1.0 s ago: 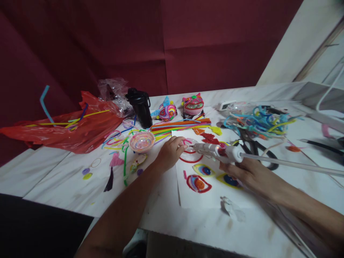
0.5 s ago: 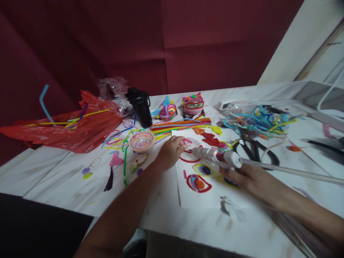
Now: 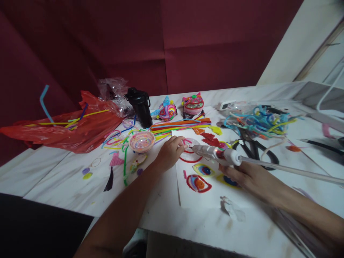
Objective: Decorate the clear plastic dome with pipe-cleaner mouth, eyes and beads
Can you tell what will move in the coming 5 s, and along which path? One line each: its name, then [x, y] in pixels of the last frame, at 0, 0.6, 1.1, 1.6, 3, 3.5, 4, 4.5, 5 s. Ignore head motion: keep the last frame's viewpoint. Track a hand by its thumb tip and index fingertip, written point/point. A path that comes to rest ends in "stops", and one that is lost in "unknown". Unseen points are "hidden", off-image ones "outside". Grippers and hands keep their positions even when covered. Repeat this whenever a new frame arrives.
white hot glue gun: [218, 154] [216, 156] [215, 157] hidden hidden hidden hidden [306, 182] [300, 169]

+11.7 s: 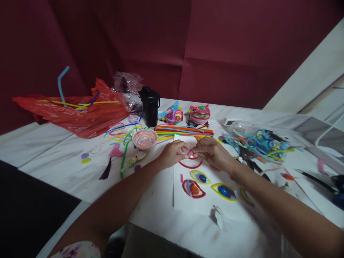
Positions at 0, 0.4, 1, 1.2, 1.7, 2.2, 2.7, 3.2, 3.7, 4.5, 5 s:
right hand: [193, 155]/[190, 153] [194, 153]/[194, 157] [195, 152]/[197, 157] [195, 152]/[196, 156] [193, 152]/[196, 156] [193, 151]/[195, 155] [193, 151]/[196, 156] [193, 150]/[196, 156] [194, 150]/[194, 153] stops

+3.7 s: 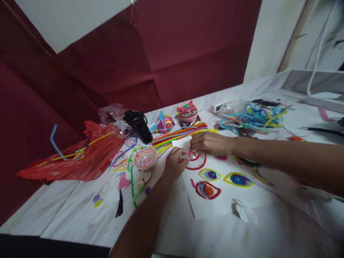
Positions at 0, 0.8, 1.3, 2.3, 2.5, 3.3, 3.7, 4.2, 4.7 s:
left hand: [185, 159]/[188, 155] [186, 159]/[191, 153] [186, 159]/[192, 154] [186, 158]/[191, 151] [184, 156]/[190, 151] [187, 157]/[191, 151] [187, 157]/[192, 152] [186, 157]/[189, 148] [192, 162]/[185, 147]
right hand: [192, 153]/[194, 155] [194, 154]/[193, 154] [194, 151]/[196, 153] [196, 151]/[198, 153] [198, 150]/[199, 154] [199, 153]/[198, 155] [200, 152]/[199, 155] [201, 152]/[200, 155] [204, 154]/[198, 145]

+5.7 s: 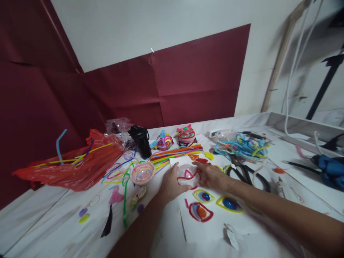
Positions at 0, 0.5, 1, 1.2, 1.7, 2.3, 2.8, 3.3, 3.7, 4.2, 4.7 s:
clear plastic dome with pipe-cleaner mouth: [188, 176] [188, 176] [187, 175] [187, 175] [188, 173] [188, 171] [188, 171] [186, 171] [186, 169] [184, 170] [184, 176]
long lilac pipe cleaner: [270, 225] [270, 225] [270, 225] [270, 225] [270, 225] [270, 225] [270, 225] [270, 225] [270, 225] [270, 225] [293, 239]
left hand: [190, 188]/[180, 162] [189, 189]/[178, 163] [188, 187]/[178, 161] [188, 186]/[179, 161] [189, 182]/[180, 159] [188, 180]/[179, 157] [189, 181]/[179, 157] [177, 166]/[181, 165] [178, 166]/[177, 168] [174, 166]/[174, 166] [174, 169]/[175, 168]
right hand: [200, 183]/[193, 164] [200, 184]/[192, 164] [199, 184]/[191, 164] [199, 183]/[191, 163] [200, 183]/[193, 161] [196, 177]/[195, 159] [197, 177]/[196, 160] [198, 179]/[194, 160] [204, 177]/[198, 163] [250, 206]/[238, 200] [267, 212]/[269, 218]

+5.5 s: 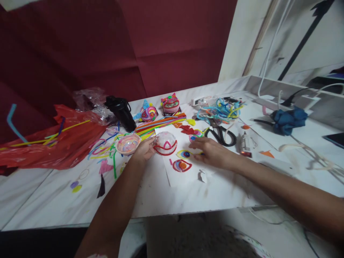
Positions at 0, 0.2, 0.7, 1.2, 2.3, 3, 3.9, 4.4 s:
small yellow and blue pipe-cleaner eye: [185, 154] [185, 154] [186, 154] [172, 141] [161, 135] stops
long lilac pipe cleaner: [265, 168] [272, 167] [272, 167] hidden hidden hidden hidden hidden
left hand: [156, 138]/[156, 136] [155, 138]/[156, 136] [156, 137]/[156, 136] [156, 138]/[156, 136] [152, 131]/[155, 133] [156, 133]/[156, 135] stops
right hand: [193, 155]/[189, 149] [187, 158]/[185, 153] [187, 159]/[186, 154] [174, 145]/[172, 139] [161, 139]/[160, 133] [164, 135]/[162, 127] [161, 136]/[166, 133] [162, 135]/[167, 132]

